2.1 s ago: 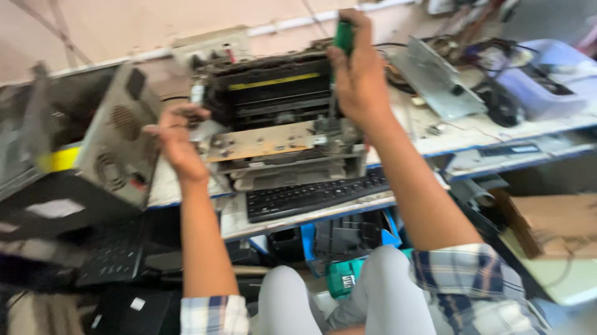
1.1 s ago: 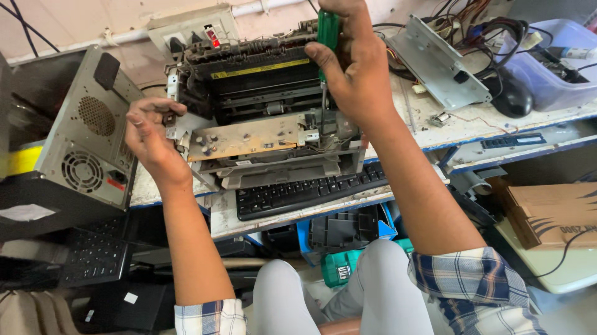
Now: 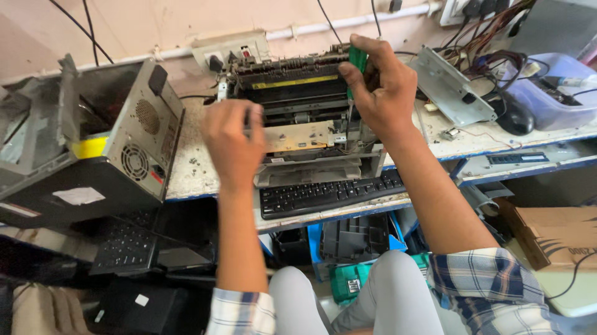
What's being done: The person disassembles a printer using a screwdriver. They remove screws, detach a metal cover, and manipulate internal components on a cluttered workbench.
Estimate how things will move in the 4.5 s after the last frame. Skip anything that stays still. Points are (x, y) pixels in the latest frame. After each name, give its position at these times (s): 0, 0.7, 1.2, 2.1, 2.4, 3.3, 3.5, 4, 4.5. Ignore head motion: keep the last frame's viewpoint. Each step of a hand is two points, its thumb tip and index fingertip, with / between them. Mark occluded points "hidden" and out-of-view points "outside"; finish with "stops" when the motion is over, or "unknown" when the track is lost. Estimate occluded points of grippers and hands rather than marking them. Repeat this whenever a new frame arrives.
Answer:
green-handled screwdriver: (353, 86) (348, 90) (344, 92) hidden hidden (362, 105) (359, 101) (368, 95) (376, 90)
left hand: (254, 107)/(252, 109) (343, 105)/(343, 102) (349, 111)/(347, 110) (247, 92)/(213, 77) (239, 102)/(222, 101) stops
right hand: (339, 63)/(355, 40) (353, 32)/(350, 45) (352, 34)/(349, 46) (351, 42)/(343, 50) (358, 34)/(347, 55) (390, 19)/(387, 69) (373, 33)/(359, 60) (367, 31)/(360, 54) (411, 22)/(391, 42)

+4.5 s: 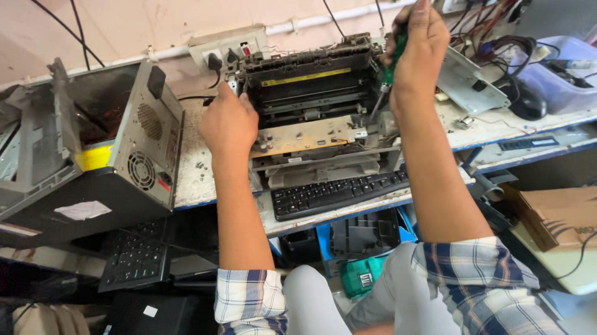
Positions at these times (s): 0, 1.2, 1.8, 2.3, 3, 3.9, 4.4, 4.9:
green-handled screwdriver: (388, 76) (379, 78) (364, 85) (377, 79) (371, 79) (357, 85) (359, 84) (361, 84)
left hand: (244, 96)/(227, 95) (244, 96)/(229, 98) (240, 100)/(224, 99) (242, 93)/(225, 93) (366, 99)/(362, 97) (360, 103)/(358, 102) (359, 113)/(349, 118) (364, 102)/(354, 103)
right hand: (426, 1)/(404, 24) (402, 2)/(388, 37) (366, 38)/(372, 31) (390, 29)/(375, 24) (368, 31)/(374, 23) (356, 24)/(352, 34) (351, 25)/(344, 30) (351, 12)/(364, 50)

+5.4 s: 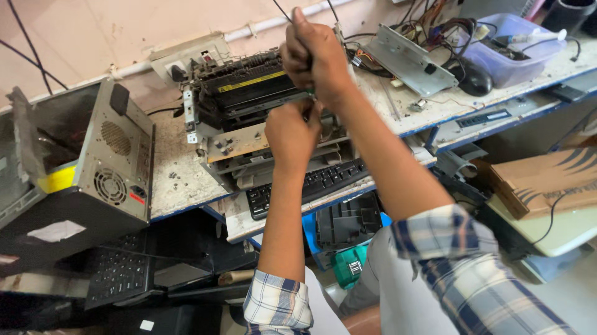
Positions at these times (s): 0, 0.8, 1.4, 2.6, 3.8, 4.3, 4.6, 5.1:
green-handled screwdriver: (311, 90) (312, 102) (311, 79) (314, 78) (314, 73) (322, 63) (333, 53) (343, 50)
left hand: (322, 104)/(315, 109) (326, 110)/(315, 118) (320, 101)/(316, 101) (319, 100)/(308, 95) (319, 101)/(306, 94) (318, 94)/(299, 81) (284, 85)/(288, 78) (300, 101)/(288, 85)
right hand: (305, 18)/(311, 59) (297, 9)/(301, 49) (298, 41)/(294, 29) (302, 51)/(303, 23) (293, 55)/(297, 21) (300, 42)/(306, 24) (326, 23)/(331, 13) (360, 15)/(360, 24)

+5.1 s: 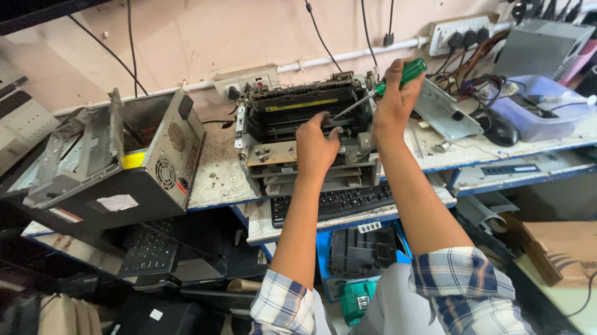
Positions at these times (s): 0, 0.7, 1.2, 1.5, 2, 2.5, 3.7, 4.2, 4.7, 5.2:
green-handled screwdriver: (381, 89) (373, 92) (371, 103) (356, 100) (349, 99) hidden (357, 87) (428, 111) hidden hidden
left hand: (337, 128)/(328, 113) (263, 142)/(258, 137) (209, 181)/(203, 170) (216, 175)/(214, 162) (228, 175)/(227, 161) (253, 166)/(255, 157) (234, 164)/(228, 162) (234, 160)/(229, 160) (232, 162)/(226, 160) (237, 156)/(235, 155)
right hand: (398, 63)/(398, 69) (399, 64)/(413, 52) (404, 75)/(424, 57) (382, 69)/(394, 66) (379, 78)/(395, 65) unknown

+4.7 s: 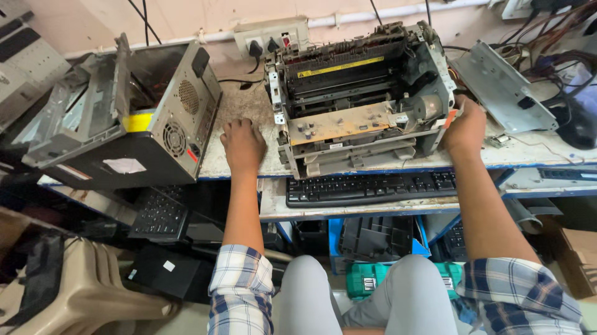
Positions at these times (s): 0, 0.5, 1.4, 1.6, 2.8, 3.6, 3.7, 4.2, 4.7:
open printer chassis: (354, 102) (354, 102) (345, 103) (350, 99) (346, 102) (353, 100) (357, 98) (360, 92) (363, 81)
left hand: (255, 129)/(250, 126) (262, 122)/(259, 121) (265, 108)/(274, 98) (263, 109)/(272, 98) (261, 109)/(275, 98) (266, 106)/(278, 98) (265, 107)/(277, 101) (251, 111)/(262, 109) (332, 132)/(332, 126)
right hand: (450, 112)/(452, 100) (456, 99)/(457, 97) (426, 137)/(432, 137) (438, 131)/(444, 129) (394, 89)/(401, 88) (335, 176)/(372, 134) (331, 178)/(373, 132) (381, 149)/(399, 127) (352, 152)/(357, 137)

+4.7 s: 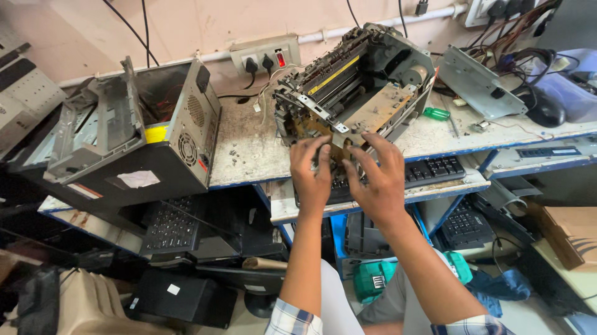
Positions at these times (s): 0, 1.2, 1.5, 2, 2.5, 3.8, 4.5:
open printer chassis: (353, 95) (354, 103) (355, 100) (354, 101) (353, 105) (352, 106) (343, 128)
left hand: (328, 146)/(327, 140) (338, 147)/(339, 150) (337, 146)/(338, 146) (333, 145)/(335, 144) (313, 145)/(329, 147) (391, 135)/(347, 115) (340, 148)/(314, 129)
right hand: (348, 164)/(352, 149) (348, 153)/(353, 152) (345, 155)/(350, 152) (332, 166)/(333, 162) (344, 170)/(347, 153) (419, 121)/(424, 108) (414, 137)/(418, 136)

